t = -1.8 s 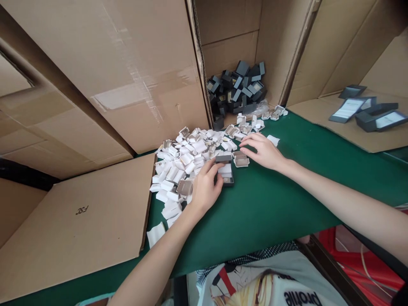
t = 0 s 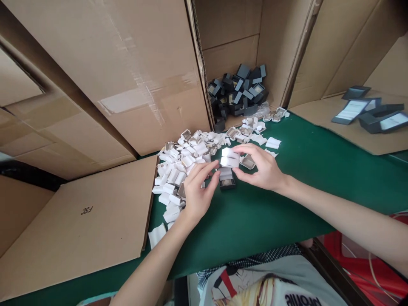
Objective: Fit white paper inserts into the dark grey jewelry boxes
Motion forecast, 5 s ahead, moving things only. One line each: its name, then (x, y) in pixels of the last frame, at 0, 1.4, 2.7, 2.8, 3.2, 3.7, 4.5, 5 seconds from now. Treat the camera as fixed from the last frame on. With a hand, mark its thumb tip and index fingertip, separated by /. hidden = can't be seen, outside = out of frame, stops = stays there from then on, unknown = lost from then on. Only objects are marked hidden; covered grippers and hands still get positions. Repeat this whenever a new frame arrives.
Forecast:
dark grey hinged jewelry box: (226, 178) (226, 178) (226, 178) (226, 178) (226, 178) (226, 178) (221, 170) (223, 170)
white slotted box insert: (229, 158) (228, 170) (226, 175) (226, 176) (228, 174) (228, 175) stops
left hand: (217, 175)/(220, 163) (226, 181)/(222, 163) (223, 182)/(225, 166) (221, 183)/(224, 168) (223, 181)/(223, 163) (226, 183)/(227, 170) (223, 182)/(225, 179) (225, 186)/(220, 176)
right hand: (236, 169)/(233, 152) (233, 178)/(227, 162) (232, 182)/(224, 164) (232, 184)/(223, 168) (233, 185)/(225, 172) (236, 178)/(225, 166) (233, 183)/(230, 176) (234, 181)/(231, 176)

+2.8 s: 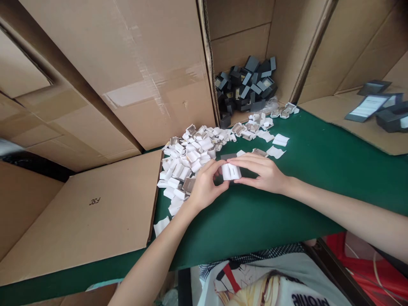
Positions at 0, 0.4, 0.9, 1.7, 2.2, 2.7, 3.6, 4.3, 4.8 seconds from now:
dark grey hinged jewelry box: (233, 171) (233, 171) (233, 171) (227, 166) stops
left hand: (226, 179)/(230, 164) (228, 177)/(229, 159) (232, 178)/(233, 166) (228, 178)/(230, 175) (229, 182)/(225, 172) (228, 181)/(227, 176) (229, 181)/(228, 173) (229, 178)/(229, 165) (230, 179)/(232, 166)
right hand: (237, 181)/(228, 163) (238, 181)/(231, 168) (242, 174)/(231, 162) (238, 180)/(235, 172) (239, 178)/(236, 172) (237, 175)/(233, 172) (235, 175)/(227, 171) (238, 166)/(236, 169) (237, 167)/(237, 169)

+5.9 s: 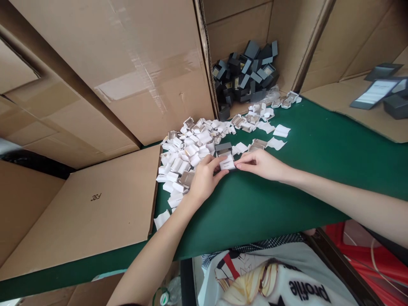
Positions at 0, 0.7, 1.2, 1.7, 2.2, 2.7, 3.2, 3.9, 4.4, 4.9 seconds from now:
left hand: (226, 171)/(227, 159) (227, 171)/(227, 159) (229, 170)/(228, 160) (222, 163)/(223, 157) (225, 162)/(221, 161) (224, 163)/(222, 163) (227, 170)/(223, 168) (226, 174)/(225, 171) (227, 173)/(226, 169) (225, 170)/(225, 170)
right hand: (236, 167)/(231, 169) (234, 164)/(228, 161) (233, 162)/(232, 162) (232, 161)/(223, 156) (228, 159)/(227, 162) (228, 160)/(228, 162) (231, 166)/(230, 164) (235, 171)/(230, 170) (234, 171)/(225, 168) (245, 149)/(237, 151)

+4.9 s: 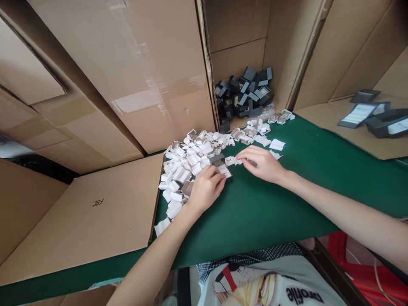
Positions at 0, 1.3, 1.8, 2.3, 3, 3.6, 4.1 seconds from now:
left hand: (225, 179)/(225, 179) (211, 168)/(216, 165) (169, 167)/(172, 159) (175, 167)/(178, 160) (173, 162)/(178, 158) (174, 163)/(180, 158) (190, 173)/(191, 161)

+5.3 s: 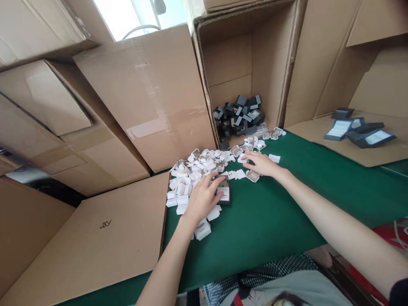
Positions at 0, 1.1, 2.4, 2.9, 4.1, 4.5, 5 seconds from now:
dark grey hinged jewelry box: (223, 191) (223, 191) (223, 191) (223, 191) (226, 190) (224, 183) (223, 186)
flat white lid insert: hidden hidden (235, 165) (226, 170) (224, 185) stops
left hand: (221, 192)/(226, 179) (224, 191)/(228, 178) (220, 186)/(216, 170) (214, 178)/(213, 175) (219, 181)/(217, 175) (228, 186)/(223, 173) (228, 184)/(223, 177)
right hand: (244, 164)/(241, 159) (237, 164)/(229, 162) (235, 168)/(237, 164) (229, 174)/(224, 168) (227, 185)/(222, 187) (228, 180)/(223, 182) (228, 179)/(222, 184)

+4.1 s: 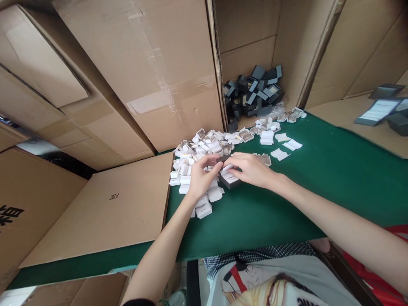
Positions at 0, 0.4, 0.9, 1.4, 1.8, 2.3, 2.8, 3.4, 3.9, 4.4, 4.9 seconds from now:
flat white lid insert: (227, 168) (227, 165) (225, 166) (224, 165) (225, 163) (228, 155) (225, 159) (225, 162) (223, 162) hidden hidden
left hand: (222, 163)/(220, 157) (231, 169)/(227, 155) (232, 167)/(227, 160) (229, 166)/(225, 159) (226, 164)/(224, 159) (222, 165)/(221, 159) (225, 167)/(224, 157) (225, 166)/(233, 162) (228, 164)/(229, 161) (226, 165)/(226, 162) (224, 168)/(224, 167)
right hand: (230, 169)/(225, 170) (232, 163)/(226, 165) (232, 162)/(225, 166) (229, 163)/(224, 166) (228, 164)/(222, 162) (231, 155)/(227, 153) (230, 158)/(225, 155) (231, 157)/(226, 159) (229, 161)/(226, 154) (230, 164)/(226, 160) (232, 170)/(225, 165)

